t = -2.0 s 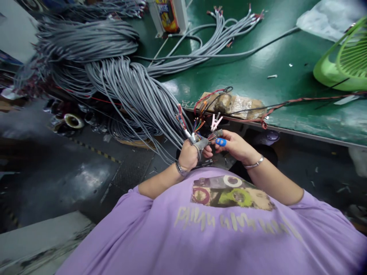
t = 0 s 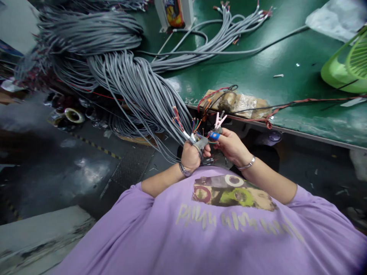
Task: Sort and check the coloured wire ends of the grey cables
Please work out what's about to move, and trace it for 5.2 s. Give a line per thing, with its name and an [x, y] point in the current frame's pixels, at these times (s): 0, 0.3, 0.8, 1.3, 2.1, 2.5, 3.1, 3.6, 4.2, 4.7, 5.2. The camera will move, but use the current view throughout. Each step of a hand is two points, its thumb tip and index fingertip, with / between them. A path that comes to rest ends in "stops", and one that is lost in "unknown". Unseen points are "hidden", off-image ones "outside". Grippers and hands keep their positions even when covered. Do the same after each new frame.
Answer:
bunch of grey cables with coloured wire ends: [192, 137] [190, 136] [198, 130] [199, 130] [195, 134] [195, 134] [194, 135] [197, 131] [194, 135] [196, 132] [198, 134]
left hand: [209, 137]/[205, 142] [207, 136]/[203, 140] [218, 134]/[210, 138] [216, 135]/[209, 137] [214, 133]/[210, 140] [214, 134]/[209, 141] [210, 136]/[207, 141] [215, 133]/[209, 137] [212, 135]/[208, 141] [215, 130]/[210, 136] [218, 132]/[212, 138]
right hand: [210, 134]/[214, 137] [212, 137]/[218, 140] [227, 109]/[214, 123] [229, 104]/[214, 118] [225, 109]/[216, 120] [218, 130]/[215, 134] [216, 133]/[219, 134] [227, 107]/[215, 118] [230, 106]/[215, 121] [230, 107]/[211, 121] [227, 108]/[207, 122]

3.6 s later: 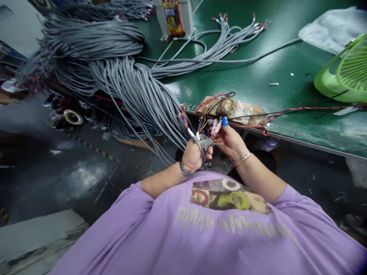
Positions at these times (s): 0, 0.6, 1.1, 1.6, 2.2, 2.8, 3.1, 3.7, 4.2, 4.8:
bunch of grey cables with coloured wire ends: [194, 136] [191, 140] [193, 137] [196, 139] [195, 143] [194, 142] [195, 144] [191, 140] [194, 136] [195, 140]
left hand: [212, 138]/[207, 143] [209, 141]/[205, 146] [212, 136]/[208, 141] [215, 138]/[209, 143] [213, 145]/[208, 151] [213, 143]/[208, 148] [214, 148]/[209, 153] [209, 141]/[206, 145] [213, 137]/[209, 143] [214, 142]/[210, 146]
right hand: [224, 113]/[212, 124] [227, 112]/[213, 126] [227, 113]/[209, 126] [224, 115]/[205, 127] [213, 140]/[212, 142] [215, 144]/[215, 144] [208, 144]/[211, 144] [223, 119]/[216, 132] [226, 113]/[211, 124] [232, 113]/[212, 127]

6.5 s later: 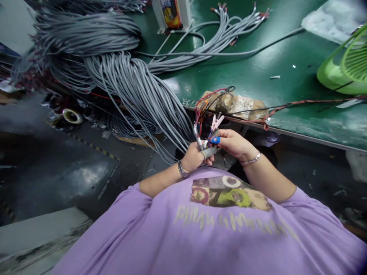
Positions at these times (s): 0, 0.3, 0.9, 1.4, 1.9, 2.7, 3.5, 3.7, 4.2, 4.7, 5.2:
bunch of grey cables with coloured wire ends: [200, 142] [192, 137] [192, 140] [191, 134] [194, 133] [189, 132] [191, 136] [185, 136] [188, 139] [201, 147] [200, 144]
left hand: [218, 147]/[212, 152] [210, 137]/[205, 144] [211, 139]/[206, 145] [210, 132]/[206, 140] [214, 133]/[209, 139] [212, 129]/[205, 134] [212, 134]/[204, 138] [205, 134]/[200, 139] [205, 137]/[208, 140] [220, 156]/[214, 152] [221, 152]/[210, 156]
right hand: [212, 138]/[213, 141] [216, 140]/[215, 139] [210, 138]/[213, 139] [226, 114]/[218, 128] [225, 107]/[213, 120] [222, 109]/[213, 122] [229, 112]/[215, 125] [226, 117]/[219, 127] [233, 133]/[232, 133] [213, 146]/[216, 143] [213, 148]/[216, 143]

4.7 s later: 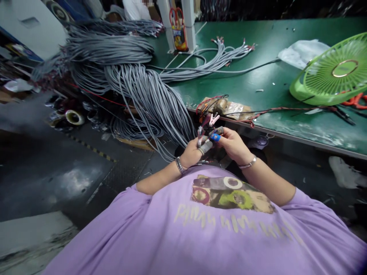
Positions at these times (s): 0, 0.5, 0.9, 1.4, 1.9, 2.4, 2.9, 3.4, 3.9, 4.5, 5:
bunch of grey cables with coloured wire ends: [200, 139] [200, 137] [196, 134] [193, 132] [193, 134] [194, 136] [195, 136] [190, 134] [197, 124] [198, 127] [195, 130]
left hand: [216, 145]/[211, 145] [217, 141]/[207, 147] [212, 138]/[206, 145] [208, 132]/[202, 141] [209, 134]/[204, 141] [210, 136]/[203, 144] [209, 137]/[203, 144] [206, 134]/[200, 140] [209, 131]/[205, 133] [209, 133]/[207, 134] [211, 133]/[204, 139]
right hand: [211, 137]/[213, 136] [210, 138]/[213, 137] [206, 134]/[211, 137] [208, 133]/[210, 135] [207, 132]/[211, 136] [214, 129]/[218, 132] [208, 134]/[210, 135] [221, 123]/[223, 129] [220, 111]/[210, 123] stops

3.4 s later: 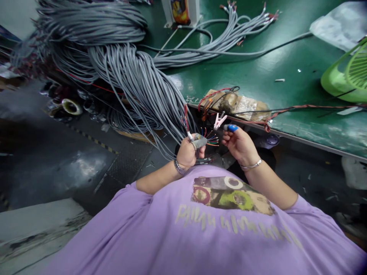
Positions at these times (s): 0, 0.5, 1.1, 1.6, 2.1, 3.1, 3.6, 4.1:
bunch of grey cables with coloured wire ends: [190, 137] [198, 126] [200, 128] [196, 133] [199, 132] [196, 133] [197, 133] [194, 135]
left hand: [209, 139]/[201, 144] [213, 135]/[208, 137] [213, 136]/[210, 137] [215, 139]/[207, 144] [217, 137]/[208, 141] [215, 135]/[207, 140] [216, 133]/[208, 140] [214, 135]/[205, 141]
right hand: [228, 124]/[229, 130] [228, 109]/[214, 122] [229, 107]/[215, 119] [228, 109]/[216, 122] [230, 105]/[216, 117] [227, 107]/[217, 120] [229, 106]/[216, 119] [225, 107]/[215, 119]

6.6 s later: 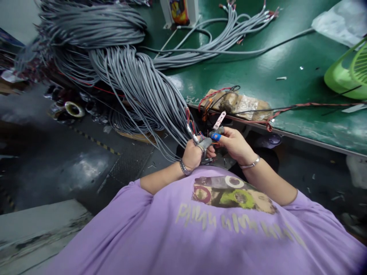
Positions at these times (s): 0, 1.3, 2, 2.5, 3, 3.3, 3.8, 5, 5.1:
bunch of grey cables with coloured wire ends: [196, 139] [198, 131] [195, 137] [196, 133] [195, 137] [194, 136] [196, 133] stops
left hand: [214, 138]/[209, 143] [217, 135]/[210, 139] [216, 140]/[209, 145] [216, 130]/[210, 138] [214, 135]/[209, 141] [213, 133]/[208, 139] [217, 132]/[210, 139] stops
right hand: [210, 136]/[213, 137] [229, 105]/[216, 118] [229, 109]/[217, 120] [228, 106]/[216, 119] [235, 107]/[218, 122] [228, 106]/[216, 119] [229, 105]/[215, 119] [225, 109]/[212, 121] [225, 107]/[212, 118]

